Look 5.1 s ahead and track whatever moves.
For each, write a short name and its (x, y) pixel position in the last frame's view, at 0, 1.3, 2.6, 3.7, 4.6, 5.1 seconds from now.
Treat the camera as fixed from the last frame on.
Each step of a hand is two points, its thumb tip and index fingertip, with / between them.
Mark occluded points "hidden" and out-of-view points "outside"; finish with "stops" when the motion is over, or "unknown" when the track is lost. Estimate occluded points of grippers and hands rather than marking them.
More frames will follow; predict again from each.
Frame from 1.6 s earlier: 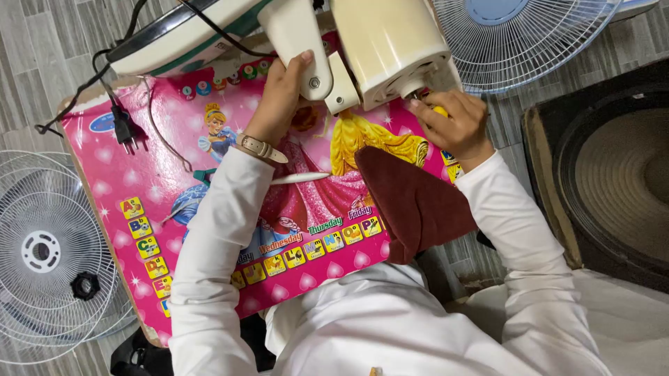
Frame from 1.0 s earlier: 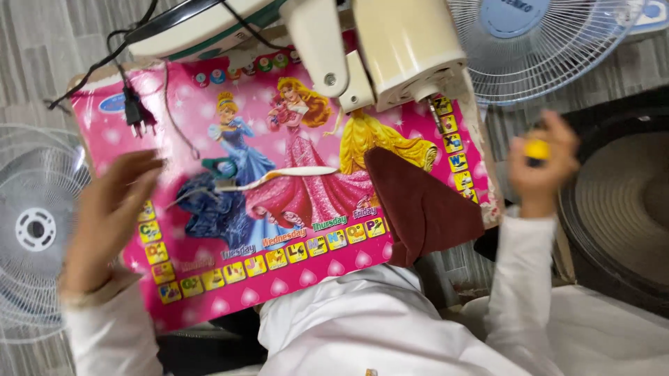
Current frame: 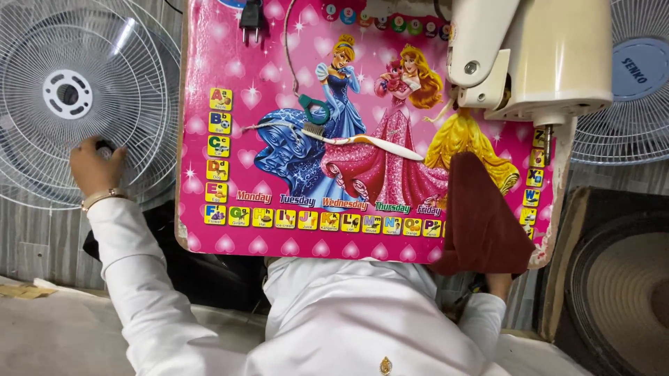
black plastic ring nut: (103, 150) (344, 183) (367, 189) (373, 194) (373, 188) (372, 184)
white and orange toothbrush: (363, 139) (363, 139) (437, 163) (505, 191) (458, 180) (448, 166)
maroon cloth: (480, 222) (480, 222) (480, 222) (474, 239) (446, 238) (442, 249)
left hand: (124, 151)/(102, 141) (338, 173)/(324, 159) (339, 150)/(386, 179) (374, 179)/(380, 176) (367, 215)/(366, 212) (386, 226)/(399, 203)
right hand: (532, 230)/(545, 228) (635, 234)/(639, 232) (471, 107)/(450, 127) (473, 198)/(487, 176) (470, 157)/(465, 166) (438, 162)/(438, 161)

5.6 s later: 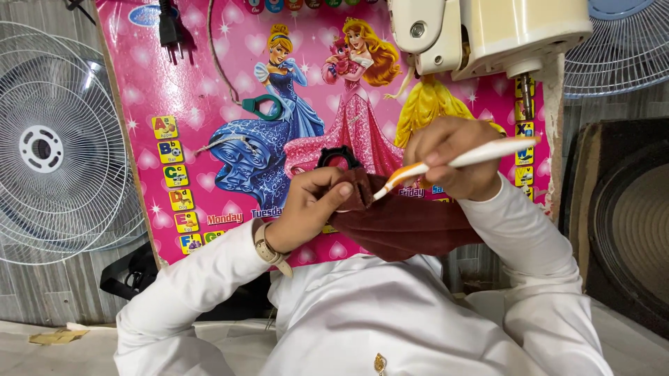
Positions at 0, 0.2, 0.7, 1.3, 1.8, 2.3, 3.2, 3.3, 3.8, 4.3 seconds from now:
black plastic ring nut: (338, 162) (338, 162) (338, 162) (338, 162) (338, 163) (340, 174) (347, 181) (343, 178) (346, 183) (343, 171)
white and orange toothbrush: (439, 164) (436, 178) (443, 164) (453, 114) (394, 114) (412, 110) (408, 114) (417, 110) (399, 124) (467, 98)
maroon cloth: (408, 219) (405, 219) (414, 213) (408, 203) stops
left hand: (350, 187)/(341, 208) (339, 177)/(342, 200) (360, 212)/(369, 193) (328, 211)/(341, 126) (334, 186)/(351, 134) (350, 197)/(349, 152) (352, 202)/(365, 152) (351, 195)/(361, 144) (350, 204)/(362, 156) (346, 188)/(360, 142)
right hand: (430, 176)/(431, 168) (432, 198)/(436, 184) (440, 171)/(448, 158) (512, 68)/(463, 91) (394, 99)/(384, 113) (417, 93)/(408, 105) (404, 105)/(398, 119) (416, 98)/(408, 109) (390, 121)/(390, 129) (454, 94)/(437, 103)

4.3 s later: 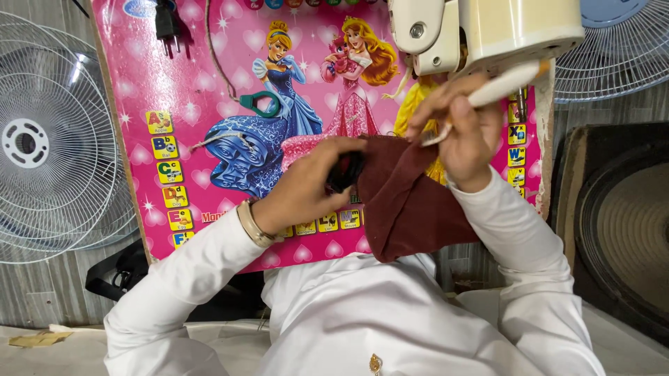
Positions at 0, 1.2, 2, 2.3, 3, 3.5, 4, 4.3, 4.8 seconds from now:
black plastic ring nut: (344, 171) hidden (358, 178) (356, 174) (356, 174) (355, 173) (355, 172) (355, 168) (360, 168)
white and orange toothbrush: (470, 102) (337, 265) (419, 131) (420, 130) (423, 135) (444, 120) (450, 122) (453, 121) (464, 116)
left hand: (345, 189)/(362, 142) (408, 173)/(424, 167) (356, 203)/(373, 158) (350, 198)/(370, 154) (349, 196)/(370, 154) (348, 196)/(369, 153) (349, 195)/(370, 151) (348, 191)/(367, 148) (348, 198)/(375, 134)
right hand: (458, 98)/(439, 105) (311, 241)/(299, 230) (381, 149)/(398, 143) (381, 148)/(404, 140) (385, 146)/(407, 148) (407, 118)/(429, 136) (407, 118)/(431, 148) (415, 113)/(435, 132) (473, 97)/(447, 111)

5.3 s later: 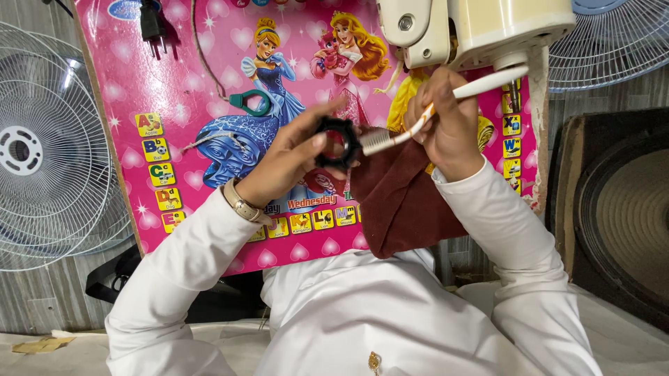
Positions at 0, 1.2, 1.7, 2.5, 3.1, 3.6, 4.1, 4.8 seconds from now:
black plastic ring nut: (336, 143) hidden hidden (349, 162) (347, 166) stops
white and orange toothbrush: (437, 106) (348, 283) (354, 283) (460, 106) (430, 98) (415, 122) (433, 108) (460, 93)
left hand: (325, 140)/(341, 100) (363, 198)/(386, 189) (383, 198)/(391, 197) (345, 195)/(365, 144) (340, 194)/(364, 147) (339, 196)/(366, 152) stops
right hand: (446, 89)/(436, 104) (310, 287)/(296, 251) (321, 268)/(310, 263) (437, 100)/(437, 105) (398, 95)/(407, 115) (378, 146)/(393, 148) (400, 114)/(408, 128) (434, 83)/(439, 95)

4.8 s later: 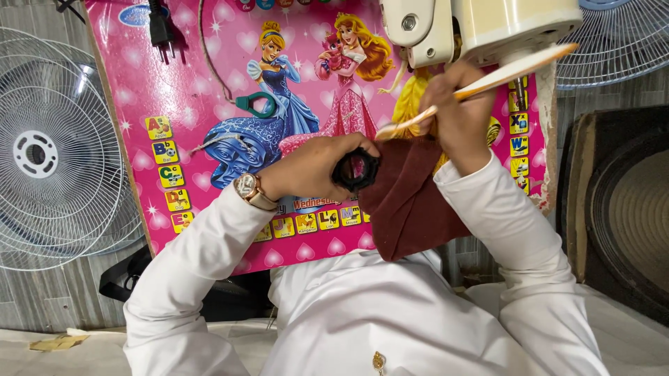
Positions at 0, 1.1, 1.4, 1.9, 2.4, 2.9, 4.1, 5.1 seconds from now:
black plastic ring nut: (355, 169) (358, 164) (358, 166) (359, 165) (359, 165) (359, 163) (356, 142) (371, 163)
white and orange toothbrush: (465, 93) (436, 113) (426, 124) (446, 109) (428, 119) (448, 107) (405, 121) (425, 101)
left hand: (343, 198)/(371, 155) (343, 186)/(376, 146) (345, 187)/(375, 145) (345, 185)/(375, 143) (346, 189)/(375, 146) (346, 189)/(374, 145) (353, 147)/(377, 122) (351, 187)/(376, 142)
right hand: (439, 83)/(444, 95) (402, 118)/(421, 126) (392, 136)/(414, 141) (408, 112)/(433, 125) (396, 127)/(422, 133) (418, 103)/(439, 116) (381, 147)/(377, 133) (413, 111)/(398, 104)

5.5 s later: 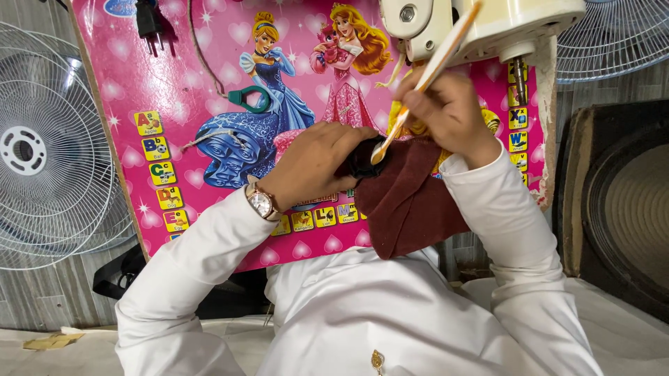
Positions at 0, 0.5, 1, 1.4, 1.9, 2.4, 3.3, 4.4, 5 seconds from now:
black plastic ring nut: (367, 158) (367, 158) (365, 157) (367, 159) (358, 153) (358, 164) (357, 160) (357, 147) (356, 167)
white and orange toothbrush: (420, 89) (445, 75) (423, 87) (424, 93) (465, 77) (435, 105) (427, 105) (398, 112) (458, 96)
left hand: (349, 182)/(372, 134) (349, 182)/(373, 134) (348, 180)/(371, 132) (349, 182)/(370, 135) (340, 178)/(368, 135) (344, 186)/(372, 145) (347, 183)/(372, 141) (346, 165)/(367, 100) (345, 191)/(374, 144)
right hand: (406, 98)/(400, 95) (434, 79)/(427, 86) (412, 99)/(408, 102) (411, 101)/(410, 107) (469, 66)/(459, 76) (402, 112)/(422, 111) (397, 110)/(418, 111) (369, 133)/(377, 113) (448, 84)/(417, 100)

